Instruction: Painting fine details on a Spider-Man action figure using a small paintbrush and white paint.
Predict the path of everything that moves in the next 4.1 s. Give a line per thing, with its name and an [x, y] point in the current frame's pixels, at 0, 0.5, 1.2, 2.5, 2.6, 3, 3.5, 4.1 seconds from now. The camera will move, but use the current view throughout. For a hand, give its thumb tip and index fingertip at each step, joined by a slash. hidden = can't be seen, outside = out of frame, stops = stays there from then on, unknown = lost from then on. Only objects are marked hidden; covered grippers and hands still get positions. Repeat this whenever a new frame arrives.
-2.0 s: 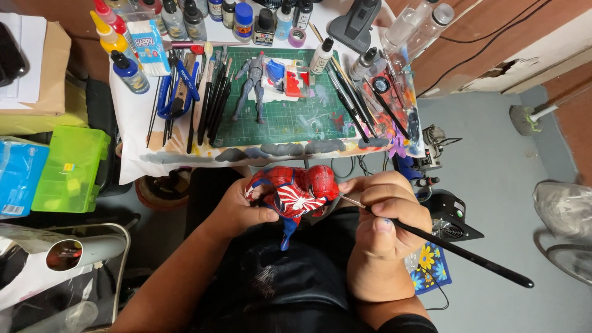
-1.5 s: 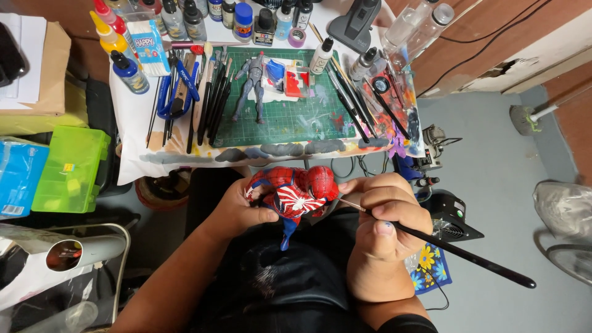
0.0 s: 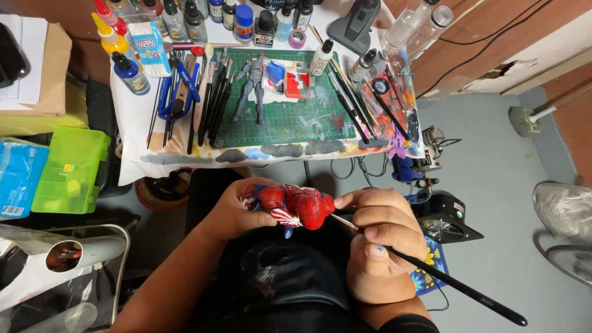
red and blue Spider-Man action figure: [290, 203] [290, 206] [291, 206] [292, 207] [292, 207] [293, 207] [292, 209] [293, 221]
long black fine-tipped paintbrush: [428, 268] [430, 267] [428, 269] [433, 264] [432, 264] [437, 262] [439, 257] [433, 243]
right hand: [375, 244]/[373, 237] [375, 243]/[373, 236] [370, 242]/[367, 235] [377, 241]/[372, 233] [375, 239]/[372, 232] [381, 239]/[375, 233] [388, 235]/[383, 230] [389, 238]/[382, 231]

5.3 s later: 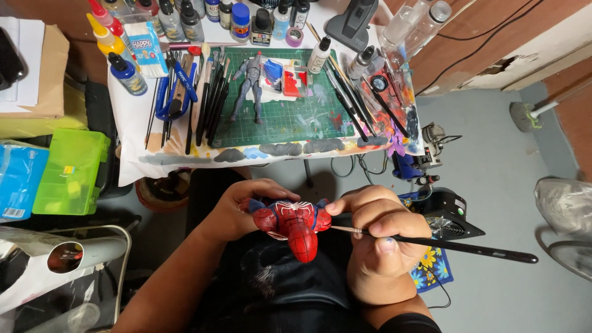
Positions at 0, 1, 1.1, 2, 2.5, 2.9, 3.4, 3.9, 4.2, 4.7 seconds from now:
red and blue Spider-Man action figure: [292, 219] [293, 221] [293, 222] [293, 222] [293, 222] [292, 221] [287, 204] stops
left hand: [285, 224]/[291, 202] [275, 226]/[284, 199] [276, 225]/[287, 199] [273, 225]/[286, 198] [280, 227]/[288, 200] [274, 223]/[287, 199] [283, 224]/[283, 195] [277, 224]/[279, 189] stops
right hand: [384, 237]/[378, 231] [389, 236]/[382, 231] [388, 237]/[380, 231] [384, 237]/[377, 230] [385, 235]/[378, 229] [383, 235]/[374, 231] [387, 229]/[381, 221] [382, 229]/[373, 223] [377, 227]/[370, 222] [382, 227]/[374, 221]

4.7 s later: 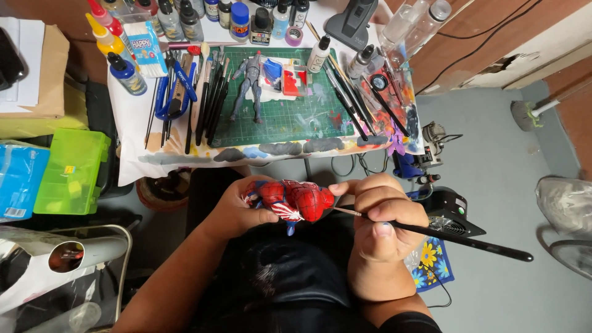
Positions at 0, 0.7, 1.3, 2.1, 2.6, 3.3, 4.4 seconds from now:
red and blue Spider-Man action figure: [290, 200] [293, 193] [294, 191] [294, 190] [294, 191] [295, 190] [294, 183]
long black fine-tipped paintbrush: [432, 233] [424, 233] [415, 237] [416, 237] [420, 236] [422, 235] [429, 200]
left hand: [277, 219]/[277, 187] [284, 213]/[282, 187] [284, 211]/[281, 187] [281, 210]/[280, 184] [283, 211]/[281, 186] [285, 212]/[283, 186] [289, 204]/[285, 180]
right hand: [381, 226]/[374, 219] [384, 222]/[376, 212] [372, 217]/[369, 209] [372, 215]/[367, 208] [375, 214]/[369, 209] [377, 215]/[371, 210] [398, 192]/[386, 186]

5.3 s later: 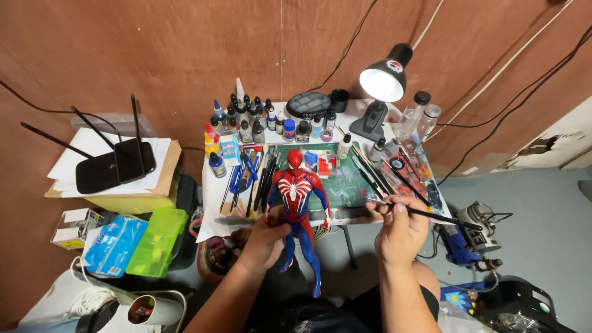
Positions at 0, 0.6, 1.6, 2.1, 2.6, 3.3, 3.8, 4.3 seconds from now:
red and blue Spider-Man action figure: [296, 212] [316, 226] [317, 229] [317, 229] [318, 230] [315, 212] [319, 190] [316, 186]
long black fine-tipped paintbrush: [426, 214] [432, 222] [421, 227] [420, 227] [420, 228] [416, 210] [384, 197] [385, 196]
left hand: [294, 227]/[293, 208] [307, 246]/[308, 224] [311, 246]/[312, 228] [311, 246]/[313, 228] [310, 248]/[311, 228] [313, 230]/[307, 217] [316, 209]/[319, 191] [310, 197]/[317, 183]
right hand: [399, 202]/[397, 202] [398, 211]/[389, 213] [379, 212]/[374, 213] [381, 211]/[376, 212] [383, 211]/[376, 213] [397, 198]/[394, 190] [355, 184]/[362, 174] [345, 186]/[359, 171]

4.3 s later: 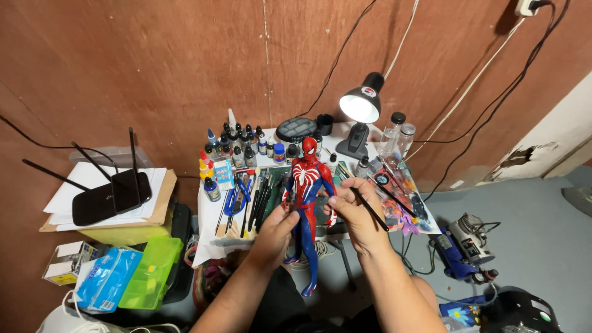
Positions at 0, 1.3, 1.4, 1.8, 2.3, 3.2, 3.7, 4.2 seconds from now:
red and blue Spider-Man action figure: [305, 202] [299, 235] [299, 236] [302, 239] [301, 234] [309, 242] [332, 248] [336, 253]
long black fine-tipped paintbrush: [368, 207] [369, 211] [358, 196] [343, 184] [341, 183] [375, 194] [404, 237] [414, 241]
left hand: [299, 213]/[306, 200] [310, 258]/[305, 238] [307, 259]/[304, 238] [306, 262]/[304, 239] [304, 257]/[302, 234] [309, 263]/[303, 239] [326, 278]/[319, 255] [329, 286]/[319, 258]
right hand: [331, 200]/[343, 186] [356, 193]/[356, 190] [347, 192]/[346, 187] [332, 182]/[331, 180] [331, 181]/[330, 180] [363, 189]/[361, 184] [383, 233]/[386, 228] [389, 233]/[389, 229]

